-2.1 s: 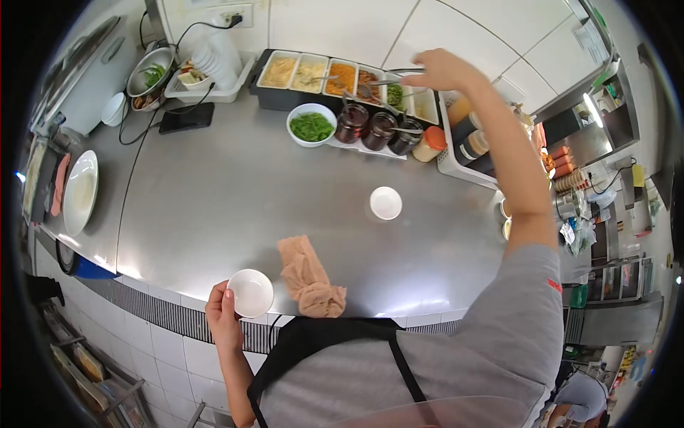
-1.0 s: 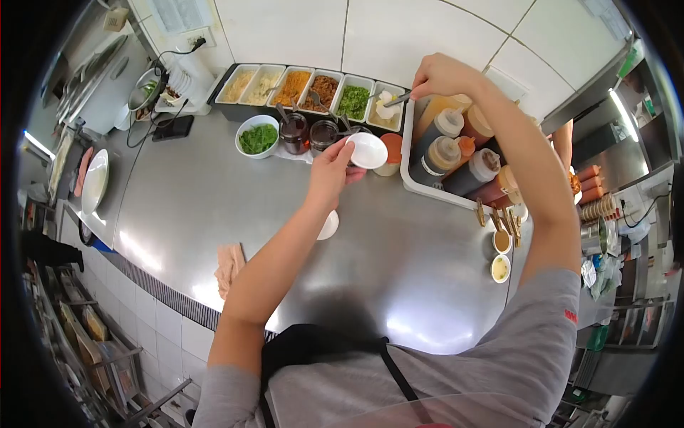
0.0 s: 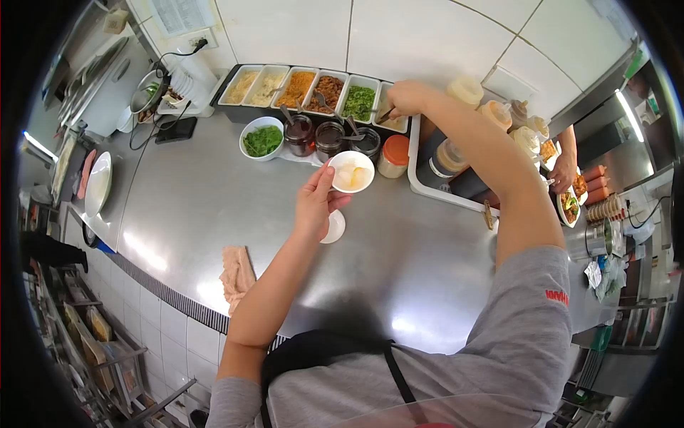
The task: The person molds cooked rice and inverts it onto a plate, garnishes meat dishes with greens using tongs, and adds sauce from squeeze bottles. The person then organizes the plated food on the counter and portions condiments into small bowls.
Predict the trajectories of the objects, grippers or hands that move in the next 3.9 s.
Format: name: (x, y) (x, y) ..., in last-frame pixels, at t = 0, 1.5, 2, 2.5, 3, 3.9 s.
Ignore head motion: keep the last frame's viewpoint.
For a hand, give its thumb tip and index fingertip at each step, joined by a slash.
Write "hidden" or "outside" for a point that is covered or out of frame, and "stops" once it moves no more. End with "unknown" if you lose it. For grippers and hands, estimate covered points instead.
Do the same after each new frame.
small white bowl: (351, 172) (377, 152) (343, 174) (276, 195) stops
metal tongs: (389, 114) (397, 140) (395, 102) (390, 111) (387, 114) (402, 93)
left hand: (330, 165)/(336, 159) (359, 146)/(362, 138) (322, 165)/(327, 160) (262, 186)/(262, 185) (263, 197)/(258, 188) (379, 93)/(374, 87)
right hand: (394, 117)/(399, 107) (414, 137)/(411, 124) (404, 102)/(412, 87) (402, 107)/(404, 99) (392, 115)/(396, 105) (411, 90)/(413, 81)

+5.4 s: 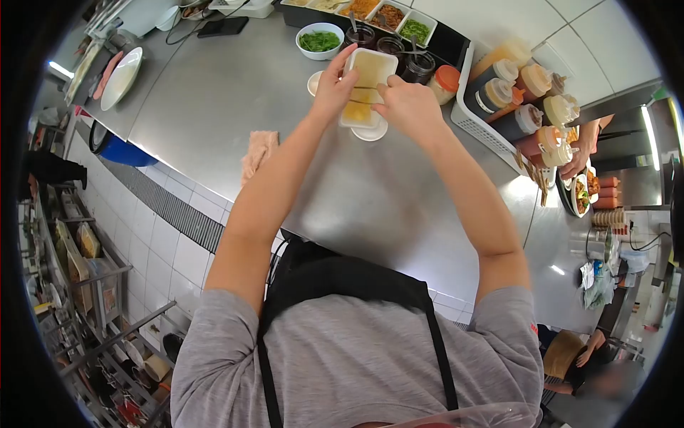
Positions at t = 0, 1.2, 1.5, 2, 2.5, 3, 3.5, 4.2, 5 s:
metal tongs: (366, 95) (383, 90) (390, 86) (373, 83) (383, 109) (379, 112) (375, 107) (383, 124) (365, 91)
white rectangular condiment container: (367, 88) (330, 49) (309, 44) (366, 86) (388, 86) (380, 84) (375, 84) (377, 84) (363, 93)
left hand: (359, 67)/(355, 44) (327, 34)/(328, 10) (292, 20)/(293, 13) (363, 65)/(358, 42) (381, 76)/(380, 50) (372, 71)/(371, 46) (364, 66)/(363, 44) (372, 71)/(371, 46) (334, 57)/(355, 53)
right hand: (378, 106)/(386, 93) (387, 104)/(402, 91) (394, 100)/(409, 88) (377, 90)/(388, 85) (390, 117)/(398, 117) (386, 121)/(396, 119) (381, 115)/(387, 113) (392, 135)/(397, 134) (387, 101)/(382, 87)

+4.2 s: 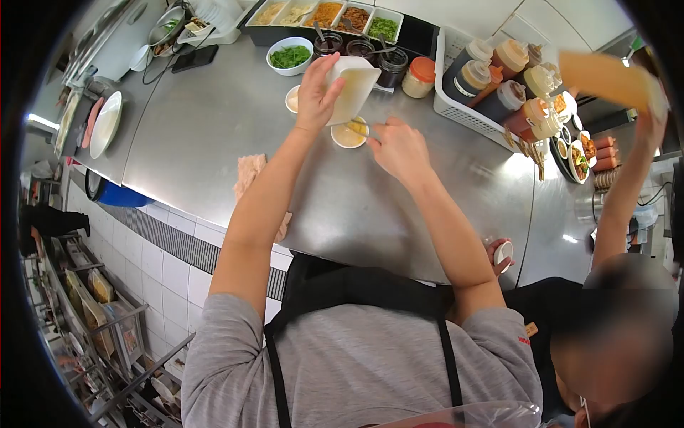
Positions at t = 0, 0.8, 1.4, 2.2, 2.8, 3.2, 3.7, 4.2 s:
metal tongs: (364, 128) (339, 100) (365, 131) (326, 107) (338, 86) (322, 98) (302, 74) (310, 84)
white rectangular condiment container: (351, 90) (338, 102) (306, 79) (318, 94) (328, 86) (315, 85) (302, 70) (306, 58)
left hand: (343, 77)/(338, 53) (303, 71)/(323, 62) (280, 56)/(278, 43) (286, 68)/(289, 54) (303, 60)/(298, 46) (286, 65)/(282, 47) (290, 56)/(285, 35) (304, 56)/(301, 33)
right hand: (375, 138)/(381, 136) (362, 105)/(355, 92) (382, 139)/(377, 125) (345, 117)/(341, 103) (353, 90)/(356, 76) (334, 106)/(339, 97) (307, 81)/(311, 79) (316, 93)/(316, 84)

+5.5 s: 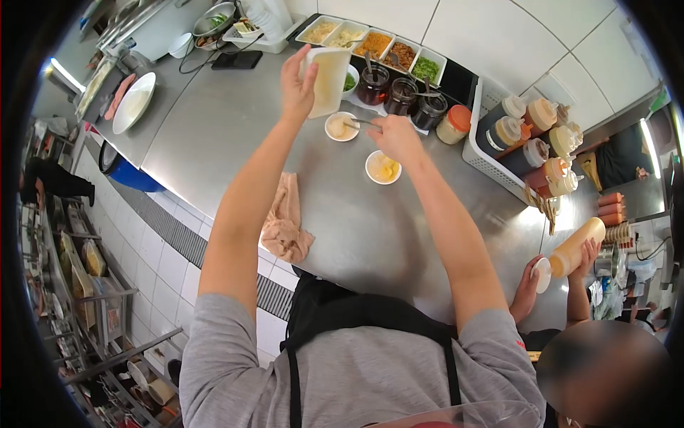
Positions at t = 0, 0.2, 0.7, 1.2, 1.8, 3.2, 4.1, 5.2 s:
metal tongs: (363, 124) (363, 126) (382, 109) (416, 136) (396, 150) (402, 158) (484, 124) (402, 164)
white rectangular condiment container: (326, 82) (312, 83) (371, 113) (396, 121) (399, 130) (407, 128) (314, 121) (376, 166)
left hand: (320, 63)/(312, 45) (292, 63)/(289, 51) (339, 88)/(339, 71) (383, 107)/(373, 82) (392, 129)/(391, 100) (402, 134)/(400, 103) (281, 111)/(293, 104) (349, 130)/(354, 131)
right hand: (370, 131)/(374, 124) (372, 129)/(378, 116) (393, 134)/(404, 109) (425, 160)/(430, 147) (401, 159)/(404, 155) (410, 174)/(412, 165) (469, 139)/(486, 123) (424, 170)/(427, 160)

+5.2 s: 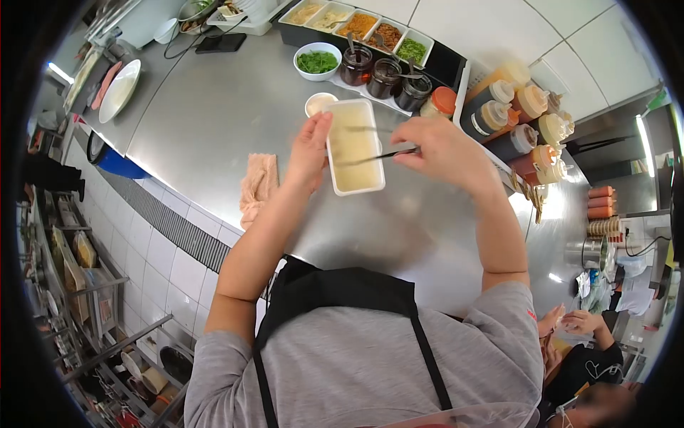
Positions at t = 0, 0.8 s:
metal tongs: (376, 144) (419, 142)
white rectangular condiment container: (354, 147) (401, 139)
left hand: (325, 110)/(332, 112) (378, 106)/(373, 104)
right hand: (400, 152)/(402, 140) (413, 109)/(404, 101)

